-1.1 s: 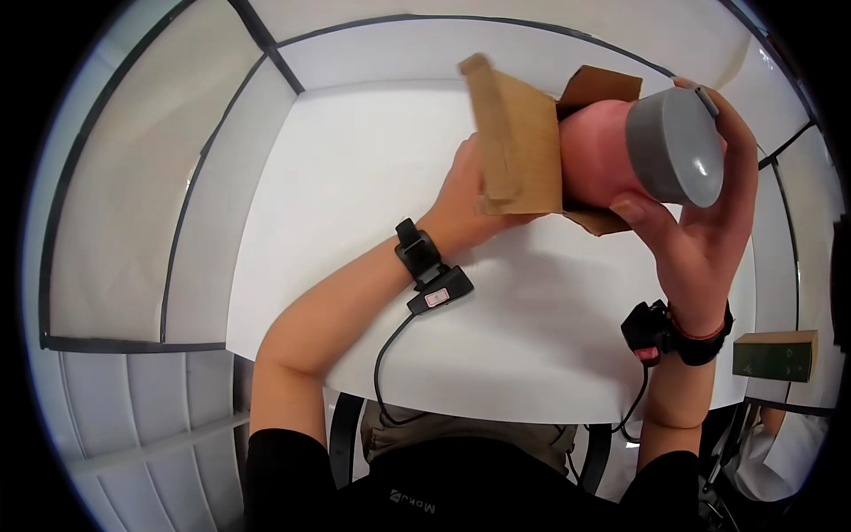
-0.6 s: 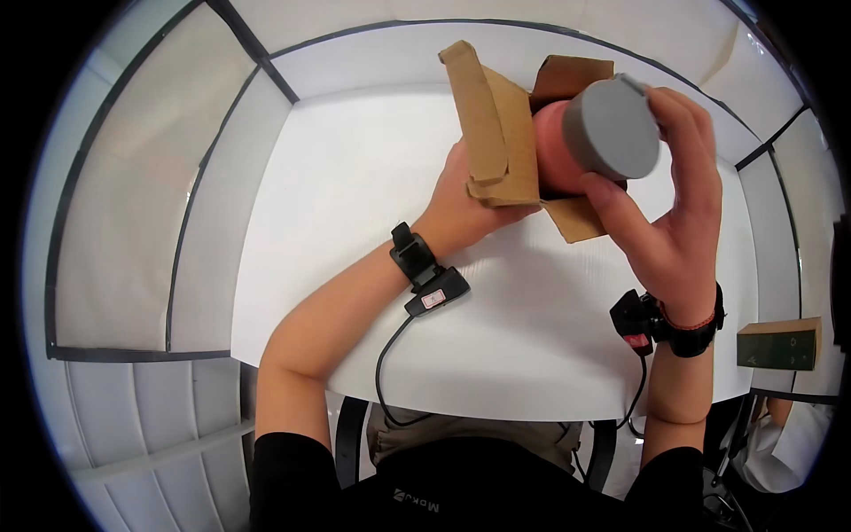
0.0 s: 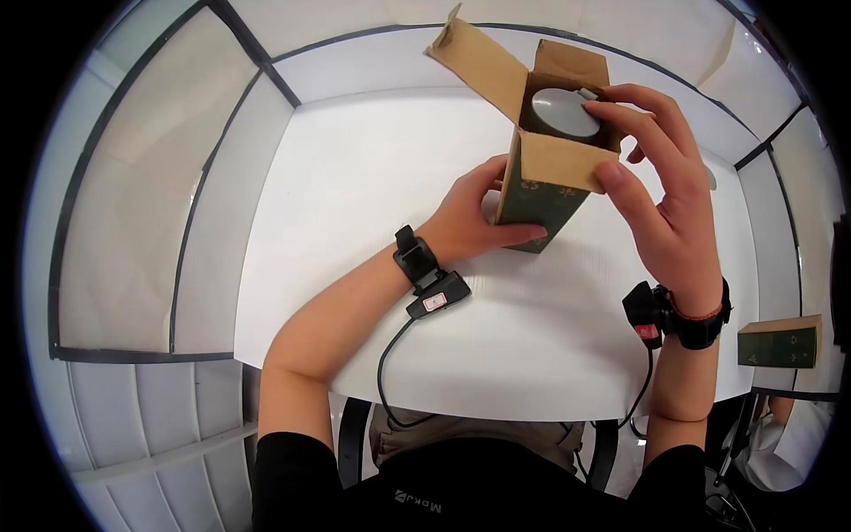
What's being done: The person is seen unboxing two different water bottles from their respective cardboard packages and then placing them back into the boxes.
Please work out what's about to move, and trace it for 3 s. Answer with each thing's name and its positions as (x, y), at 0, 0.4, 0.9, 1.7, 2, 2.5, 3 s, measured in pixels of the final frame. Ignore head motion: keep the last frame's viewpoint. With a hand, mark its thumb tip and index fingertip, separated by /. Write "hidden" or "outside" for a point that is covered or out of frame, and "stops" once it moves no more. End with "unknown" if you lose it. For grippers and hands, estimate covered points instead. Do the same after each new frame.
green cardboard box: (548, 180) (558, 184) (571, 196) (586, 196) (586, 198) (583, 198) (578, 200)
left hand: (538, 237)/(530, 169) (535, 240)/(529, 167) (555, 159)/(506, 42) (583, 185)/(638, 131) (581, 186)/(633, 131) (589, 191)/(628, 125) (588, 187)/(617, 127)
right hand: (610, 167)/(596, 114) (631, 166)/(640, 68) (590, 200)/(593, 117) (604, 220)/(609, 109) (600, 224)/(607, 109) (602, 217)/(604, 108) (608, 210)/(599, 126)

